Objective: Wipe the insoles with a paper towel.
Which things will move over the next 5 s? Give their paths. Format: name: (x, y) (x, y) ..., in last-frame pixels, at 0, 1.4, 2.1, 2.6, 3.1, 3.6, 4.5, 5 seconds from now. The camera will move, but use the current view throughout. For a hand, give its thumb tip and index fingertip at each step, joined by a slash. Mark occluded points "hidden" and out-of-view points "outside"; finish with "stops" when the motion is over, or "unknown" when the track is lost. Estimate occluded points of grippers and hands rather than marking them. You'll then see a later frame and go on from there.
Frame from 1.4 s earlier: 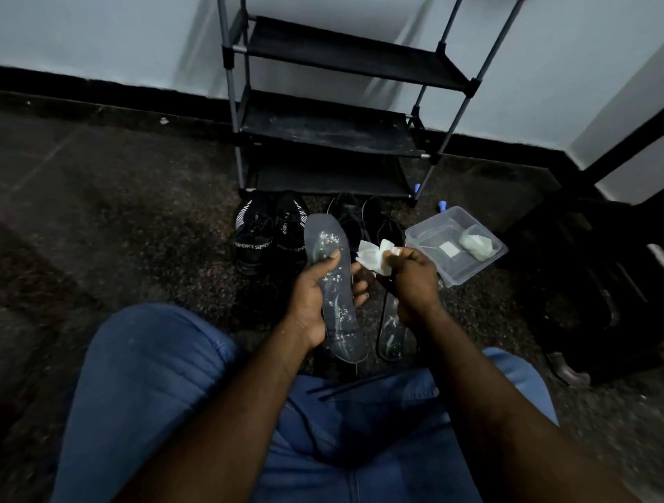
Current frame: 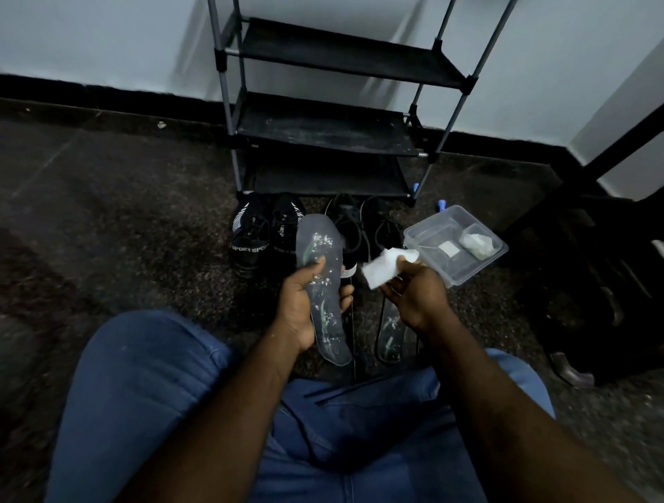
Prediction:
dark gray insole: (325, 290) (334, 298) (335, 299) (342, 295) (336, 305) (346, 305) (350, 298) (343, 291)
white paper towel: (388, 267) (389, 278) (374, 274) (369, 242) (360, 257) (364, 256) (370, 254) (353, 250)
left hand: (329, 263)/(349, 271) (317, 253)/(352, 270) (301, 250)/(351, 273) (318, 249)/(351, 259) (326, 258)/(341, 260) (333, 264)/(342, 262) (342, 251)/(344, 237) (325, 264)/(324, 231)
right hand: (399, 261)/(391, 254) (386, 274)/(396, 269) (381, 270)/(382, 259) (370, 229)/(373, 228) (358, 249)/(362, 250) (363, 252)/(366, 252) (367, 244)/(372, 245) (350, 241)/(357, 247)

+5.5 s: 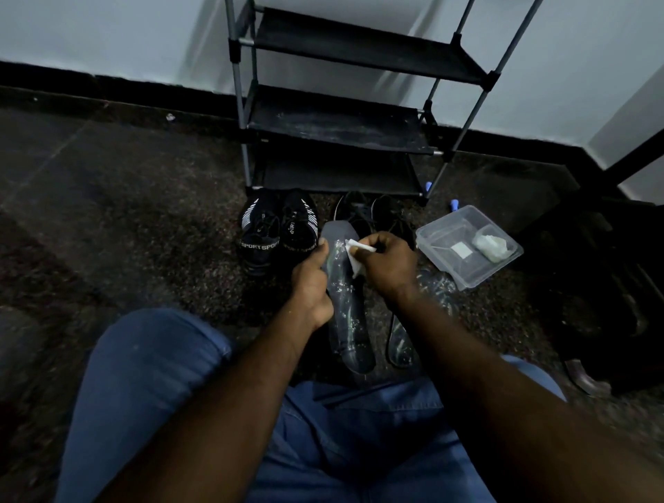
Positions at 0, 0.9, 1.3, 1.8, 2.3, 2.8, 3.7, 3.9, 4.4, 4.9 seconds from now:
dark gray insole: (345, 297) (350, 301) (346, 300) (349, 302) (347, 303) (344, 304) (350, 306) (347, 306) (350, 310) (352, 311)
white paper towel: (357, 255) (362, 238) (343, 242) (353, 238) (349, 259) (334, 253) (361, 252) (344, 270) (353, 257) (352, 238)
left hand: (328, 246)/(351, 255) (341, 250)/(355, 255) (340, 246)/(349, 253) (341, 250)/(351, 256) (336, 244)/(350, 252) (333, 240)/(347, 249) (343, 247)/(356, 253) (340, 246)/(353, 255) (347, 250)/(357, 256) (352, 253)/(364, 256)
right hand: (352, 247)/(359, 251) (365, 237)/(362, 235) (352, 253)/(341, 244) (357, 241)/(352, 238) (350, 251)/(349, 249) (338, 259)/(332, 254) (372, 244)/(370, 240) (353, 266)/(350, 260) (363, 255)/(360, 249) (358, 255)/(354, 241)

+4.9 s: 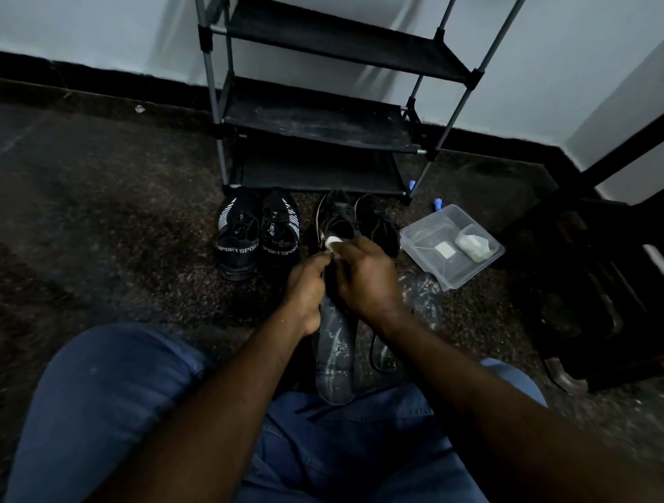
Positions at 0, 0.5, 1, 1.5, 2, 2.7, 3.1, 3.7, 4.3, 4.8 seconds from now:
dark gray insole: (334, 318) (339, 315) (336, 321) (337, 319) (339, 316) (339, 314) (339, 314) (329, 302) (330, 302) (327, 307)
white paper towel: (333, 243) (351, 244) (338, 244) (341, 244) (346, 238) (349, 242) (347, 239) (323, 262) (331, 261) (317, 273)
left hand: (333, 258)/(346, 261) (332, 257)/(343, 257) (333, 259)/(345, 261) (334, 259)/(345, 257) (337, 267)/(347, 251) (330, 268)/(344, 253) (330, 268)/(344, 251) (314, 240)/(338, 255) (317, 241)/(329, 252) (311, 243)/(330, 259)
right hand: (339, 260)/(335, 245) (359, 253)/(356, 241) (343, 254)/(341, 246) (341, 257)/(340, 249) (350, 252)/(350, 241) (354, 261)/(354, 246) (353, 256)/(348, 242) (333, 282)/(323, 263) (339, 288)/(329, 263) (329, 299)/(316, 274)

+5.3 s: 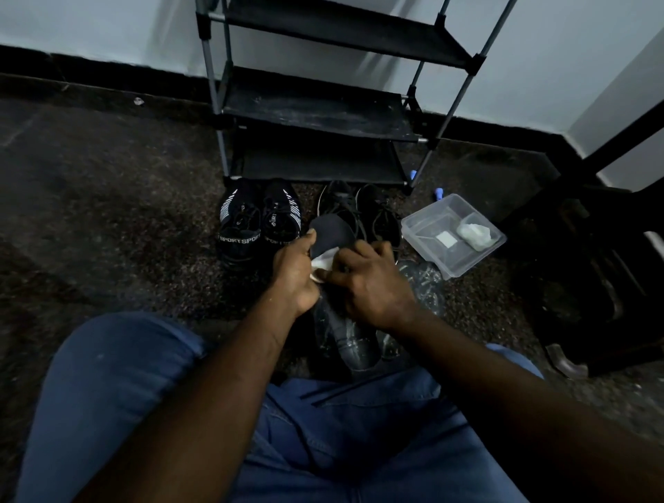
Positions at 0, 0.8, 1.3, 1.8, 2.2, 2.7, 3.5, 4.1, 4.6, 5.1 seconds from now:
dark gray insole: (335, 294) (336, 280) (335, 275) (333, 275) (331, 268) (340, 273) (334, 266) (343, 275) (339, 282) (341, 271)
white paper towel: (323, 264) (349, 245) (344, 257) (333, 257) (321, 264) (352, 251) (321, 260) (358, 257) (343, 251) (329, 279)
left hand: (316, 233)/(334, 249) (318, 222)/(343, 229) (311, 223)/(347, 241) (312, 224)/(341, 240) (314, 224)/(347, 245) (318, 227)/(349, 244) (317, 225)/(344, 244) (325, 229)/(351, 246) (330, 235)/(350, 247) (328, 229)/(346, 250)
right hand: (334, 292)/(317, 266) (349, 247)/(348, 240) (358, 270)/(351, 258) (342, 274)/(336, 265) (332, 289)/(324, 272) (360, 271)/(353, 256) (328, 283)/(321, 266) (366, 274)/(361, 259) (352, 270)/(344, 253) (342, 297)/(330, 280)

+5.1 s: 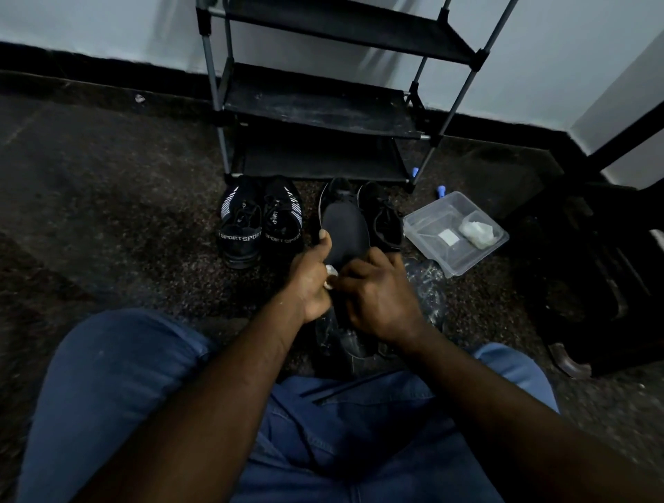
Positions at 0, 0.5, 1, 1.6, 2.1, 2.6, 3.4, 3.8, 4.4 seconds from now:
dark gray insole: (341, 269) (343, 275) (337, 279) (355, 263) (352, 261) (347, 256) (353, 255) (352, 259) (347, 258)
white paper towel: (330, 276) (366, 257) (356, 272) (372, 259) (369, 261) (338, 266) (340, 265) (358, 270) (353, 270)
left hand: (329, 226)/(347, 247) (325, 225)/(340, 238) (327, 221)/(333, 238) (343, 245)/(368, 259) (338, 243)/(373, 252) (325, 237)/(370, 259) (336, 245)/(370, 266) (334, 242)/(371, 258) (332, 244)/(360, 259)
right hand: (342, 294)/(331, 277) (372, 266)/(369, 258) (356, 278)/(358, 276) (375, 263)/(377, 263) (376, 271)/(370, 256) (348, 277)/(341, 272) (351, 274)/(339, 260) (367, 282)/(363, 273) (364, 284)/(356, 272)

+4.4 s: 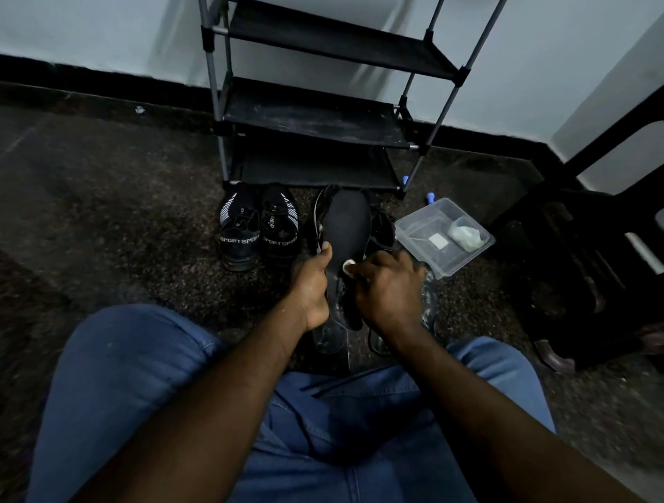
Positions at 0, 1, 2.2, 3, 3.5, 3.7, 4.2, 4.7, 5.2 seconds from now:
dark gray insole: (343, 256) (343, 256) (342, 254) (340, 260) (364, 243) (348, 246) (345, 248) (353, 249) (341, 246)
white paper towel: (349, 268) (358, 262) (327, 267) (336, 275) (354, 260) (358, 253) (331, 264) (337, 269) (355, 268)
left hand: (329, 243)/(355, 258) (332, 244)/(345, 253) (327, 247)/(346, 264) (329, 242)/(338, 249) (349, 253)/(359, 253) (342, 245)/(361, 254) (324, 238)/(355, 251) (337, 243)/(364, 259) (327, 239)/(352, 252)
right hand: (359, 280)/(352, 269) (364, 272)/(360, 263) (335, 274)/(326, 269) (351, 287)/(342, 279) (362, 267)/(356, 258) (367, 260)/(362, 251) (343, 272)/(337, 264) (349, 275)/(342, 267) (365, 271)/(359, 267)

